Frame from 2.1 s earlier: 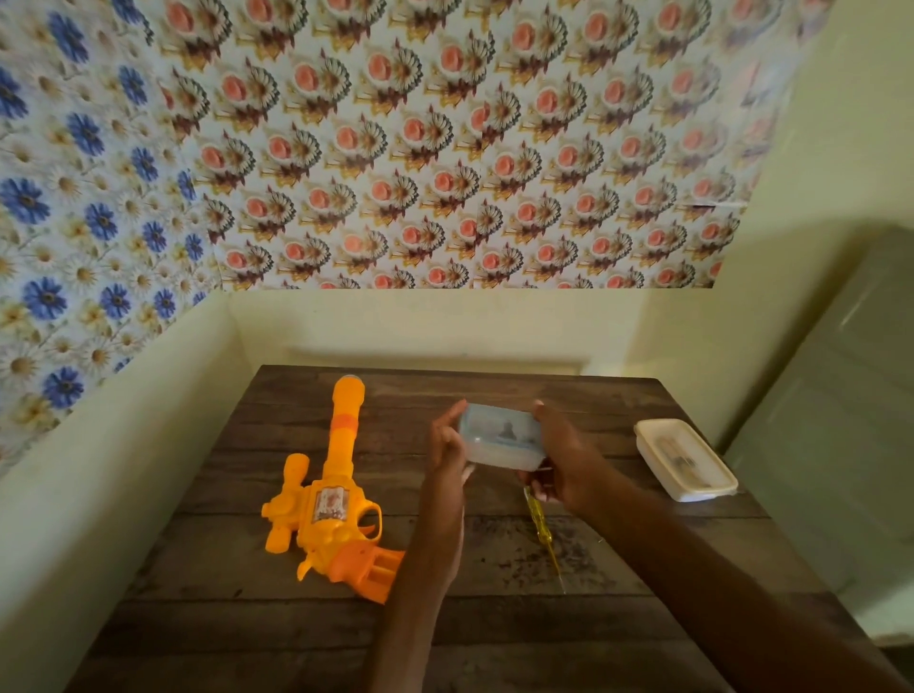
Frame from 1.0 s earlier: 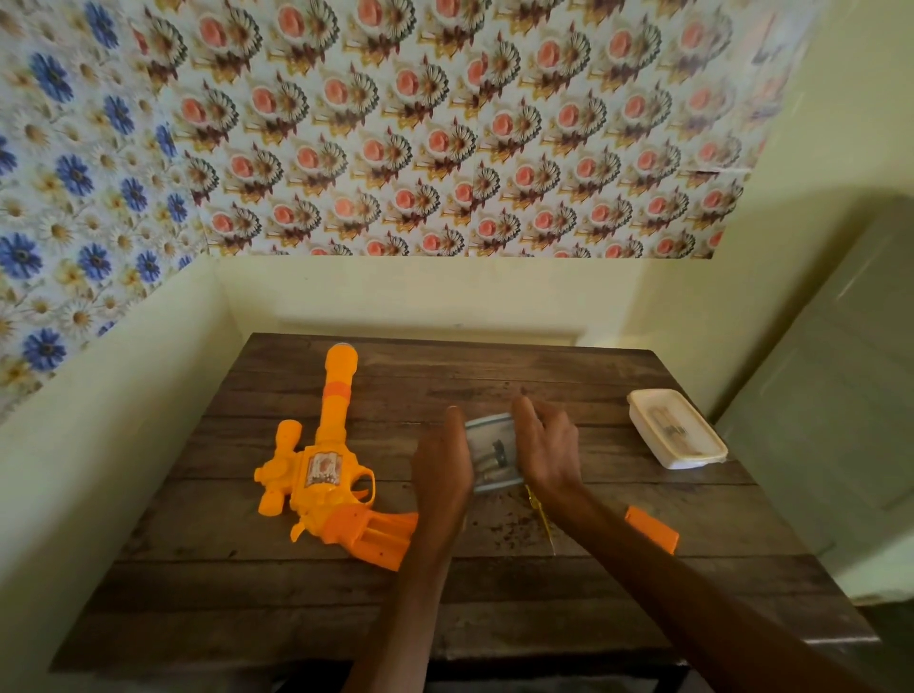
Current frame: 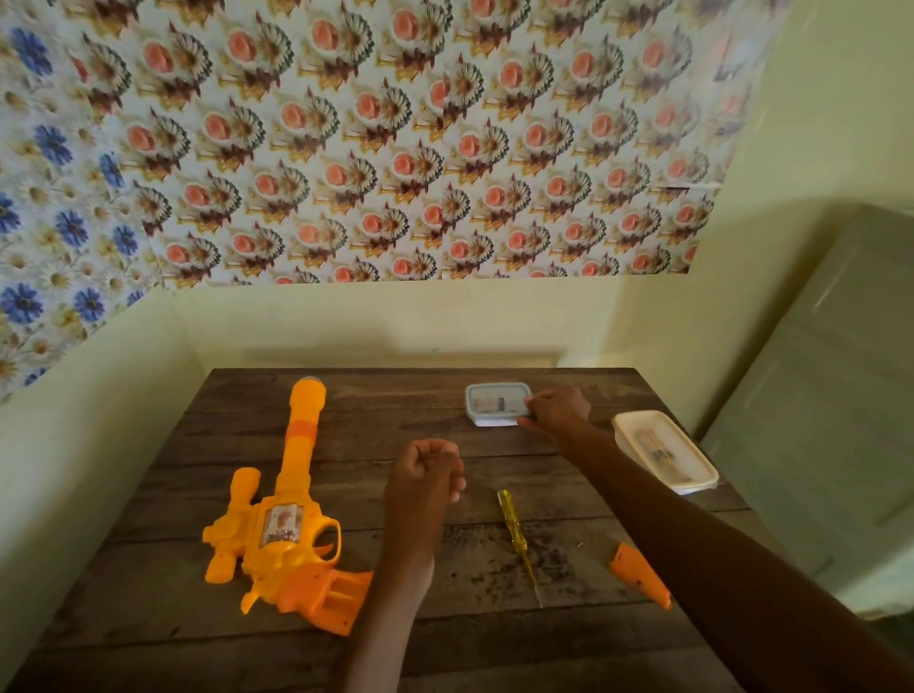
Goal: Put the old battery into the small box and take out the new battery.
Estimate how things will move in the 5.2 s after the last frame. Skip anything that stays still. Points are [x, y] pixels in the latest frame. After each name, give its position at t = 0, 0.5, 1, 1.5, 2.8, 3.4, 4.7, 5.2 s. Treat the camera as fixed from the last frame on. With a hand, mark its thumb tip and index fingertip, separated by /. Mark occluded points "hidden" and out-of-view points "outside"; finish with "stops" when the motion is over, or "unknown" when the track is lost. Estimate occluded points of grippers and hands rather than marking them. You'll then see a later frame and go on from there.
white plastic container: [664, 454] [648, 439] [616, 447] [504, 522] [476, 491] [418, 461] [447, 464] [428, 464]
translucent beige lid: [665, 449] [646, 430] [620, 438] [503, 515] [476, 484] [489, 404] hidden [427, 498]
left hand: [452, 449]/[455, 446] [478, 459]/[483, 458] [495, 466]/[500, 466] [471, 470]/[518, 484] [441, 456]/[463, 444] [400, 444]/[408, 434] [432, 468]/[462, 462] [411, 445]/[429, 430]
right hand: [522, 407]/[528, 406] [617, 452]/[651, 425] [617, 489]/[646, 446] [557, 567]/[510, 455] [504, 446]/[520, 446] [536, 416]/[548, 412] [401, 509]/[440, 534] [487, 418]/[504, 453]

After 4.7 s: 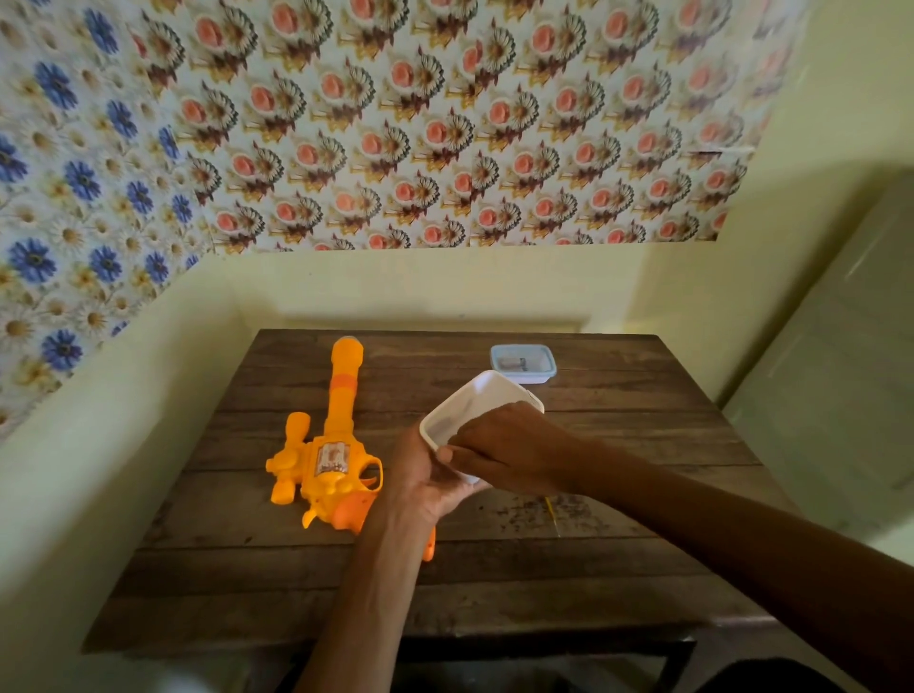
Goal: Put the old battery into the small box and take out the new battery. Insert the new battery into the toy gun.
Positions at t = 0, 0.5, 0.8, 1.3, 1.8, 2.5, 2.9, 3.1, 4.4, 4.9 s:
white plastic container: [477, 410] [460, 410] [501, 415] [591, 410] stops
orange toy gun: [333, 457] [333, 457] [333, 457] [333, 457] [333, 457] [331, 430] [328, 453] [327, 453] [334, 447] [335, 447]
AA battery: hidden hidden hidden hidden hidden hidden hidden [450, 477] [408, 468] [405, 486]
left hand: [464, 413]/[490, 409] [445, 392]/[460, 381] [479, 392]/[497, 386] [487, 403]/[506, 400] [419, 408]/[431, 400] [330, 494]/[326, 503] [350, 478]/[347, 467] [349, 478]/[346, 468] [358, 471]/[369, 458] [358, 467]/[371, 464]
right hand: [439, 442]/[471, 469] [514, 369]/[528, 401] [527, 411]/[527, 417] [613, 415]/[625, 416] [491, 476]/[505, 464] [373, 533]/[403, 508] [432, 437]/[423, 471] [446, 467]/[420, 473] [377, 471]/[371, 467] [411, 493]/[375, 474]

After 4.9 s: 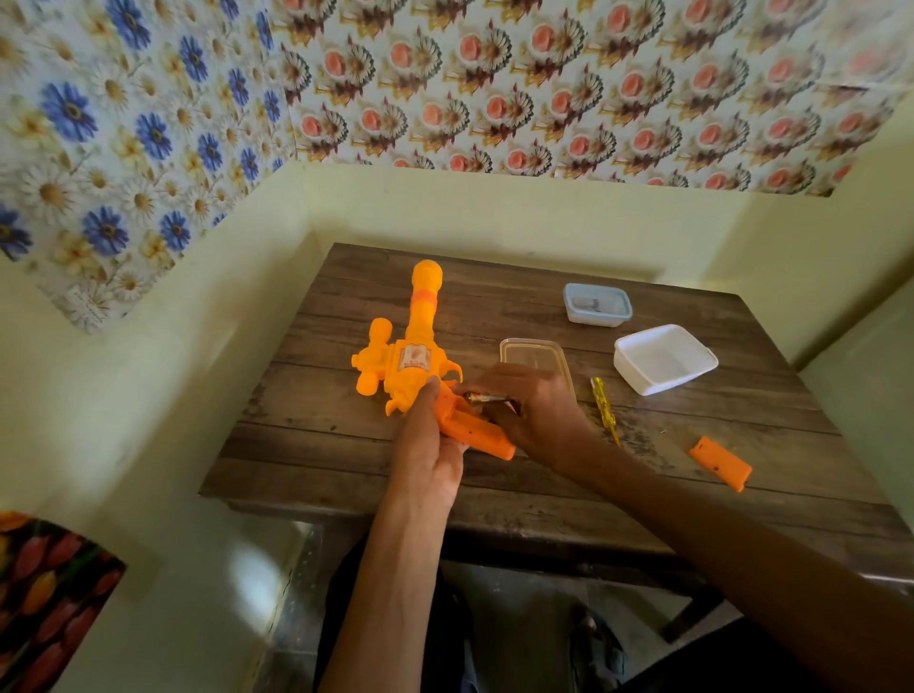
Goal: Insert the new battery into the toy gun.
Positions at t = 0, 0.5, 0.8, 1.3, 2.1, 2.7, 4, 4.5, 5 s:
AA battery: [487, 399] [485, 416] [490, 418] [481, 429] [469, 432] [473, 433] [484, 436] stops
right hand: [491, 406]/[459, 383] [488, 423]/[460, 401] [487, 428]/[466, 413] [478, 441]/[463, 423] [476, 459]/[450, 410] [474, 453]/[446, 414] [464, 409]/[476, 418] [463, 405]/[470, 411] [469, 430]/[476, 424]

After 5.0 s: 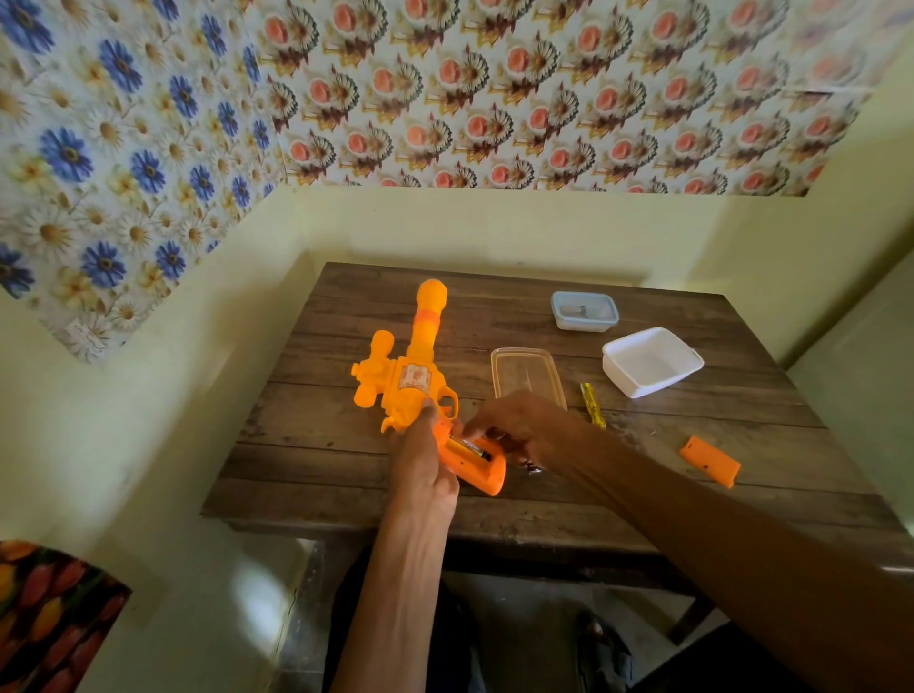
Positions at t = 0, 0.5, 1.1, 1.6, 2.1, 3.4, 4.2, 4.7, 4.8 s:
AA battery: hidden hidden hidden hidden [471, 413] hidden [466, 438] stops
AA battery: [530, 466] [529, 473] [523, 476] [526, 462] [550, 449] hidden [509, 404] [519, 395] [520, 405]
left hand: [434, 399]/[434, 398] [431, 400]/[428, 397] [431, 402]/[429, 403] [424, 398]/[427, 392] [428, 395]/[431, 386] [437, 395]/[460, 393] [430, 394]/[433, 388] stops
right hand: [461, 439]/[468, 433] [459, 437]/[473, 434] [460, 450]/[473, 436] [468, 396]/[478, 414] [463, 417]/[459, 402] [447, 424]/[450, 414] [475, 369]/[484, 359] [501, 385]/[502, 367] [495, 381]/[490, 363]

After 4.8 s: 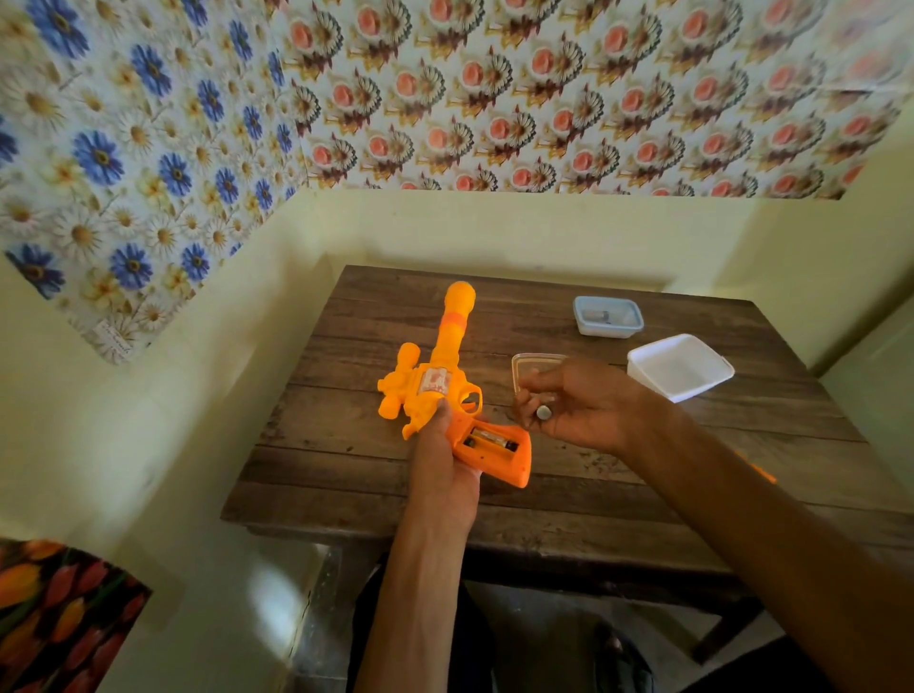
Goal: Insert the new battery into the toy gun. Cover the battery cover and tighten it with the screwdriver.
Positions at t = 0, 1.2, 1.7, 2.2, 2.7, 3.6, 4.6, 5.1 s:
orange toy gun: [434, 380] [437, 380] [430, 380] [433, 381] [441, 384] stops
orange battery cover: [764, 474] [764, 474] [764, 474] [764, 474] [764, 474] [659, 459] [506, 479] [508, 455]
AA battery: [491, 440] hidden [480, 435] [486, 436] [498, 445] [507, 453] hidden hidden
AA battery: [488, 446] hidden [477, 443] [483, 442] [496, 451] [504, 460] hidden hidden
AA battery: [544, 413] [486, 435] [484, 430] [488, 429] [501, 439] [510, 447] hidden hidden
left hand: [450, 399]/[450, 395] [448, 400]/[471, 399] [439, 397]/[461, 398] [447, 399]/[470, 401] [460, 402]/[461, 395] [471, 409]/[465, 406] [451, 414]/[466, 412] [456, 409]/[458, 411]
right hand: [520, 388]/[513, 369] [489, 435]/[477, 435] [495, 449]/[502, 439] [500, 450]/[493, 451] [600, 456]/[596, 454] [639, 471]/[649, 455] [489, 485]/[495, 450] [502, 471]/[513, 420]

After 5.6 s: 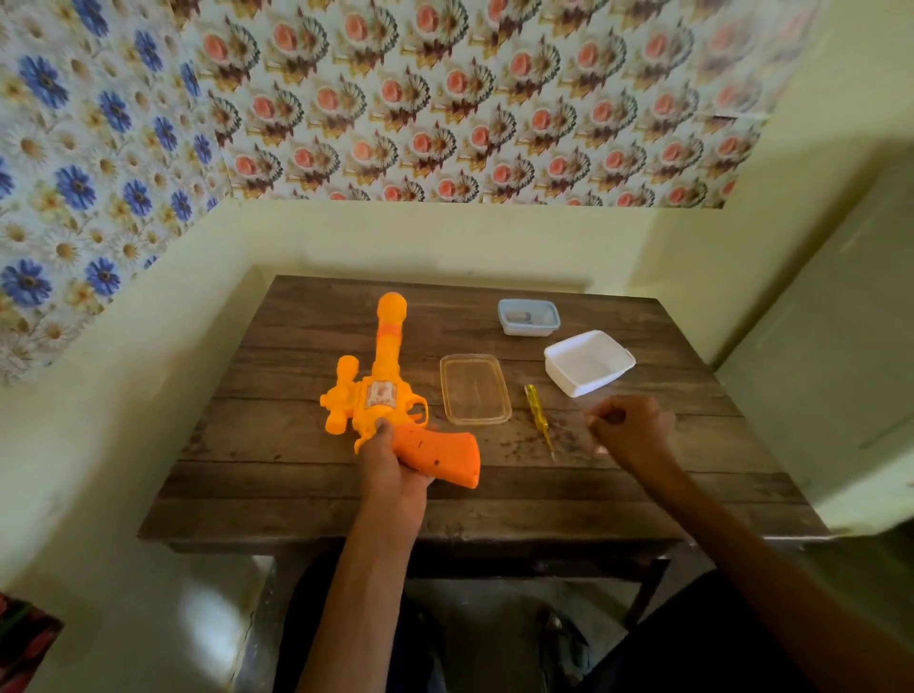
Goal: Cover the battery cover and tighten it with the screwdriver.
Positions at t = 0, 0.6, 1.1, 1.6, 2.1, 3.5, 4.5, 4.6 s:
yellow screwdriver: [540, 419] [540, 419] [540, 419] [540, 419] [540, 419] [475, 387] [459, 426] [460, 427]
left hand: [389, 418]/[390, 422] [391, 417]/[389, 423] [393, 416]/[400, 424] [393, 416]/[402, 421] [401, 414]/[410, 418] [395, 414]/[394, 424] [397, 414]/[403, 415] [395, 414]/[404, 415]
right hand: [585, 421]/[581, 422] [585, 426]/[600, 438] [441, 450]/[449, 452] [432, 448]/[438, 438] [444, 469]/[437, 463] [477, 397]/[486, 327] [447, 429]/[448, 416] [461, 420]/[450, 415]

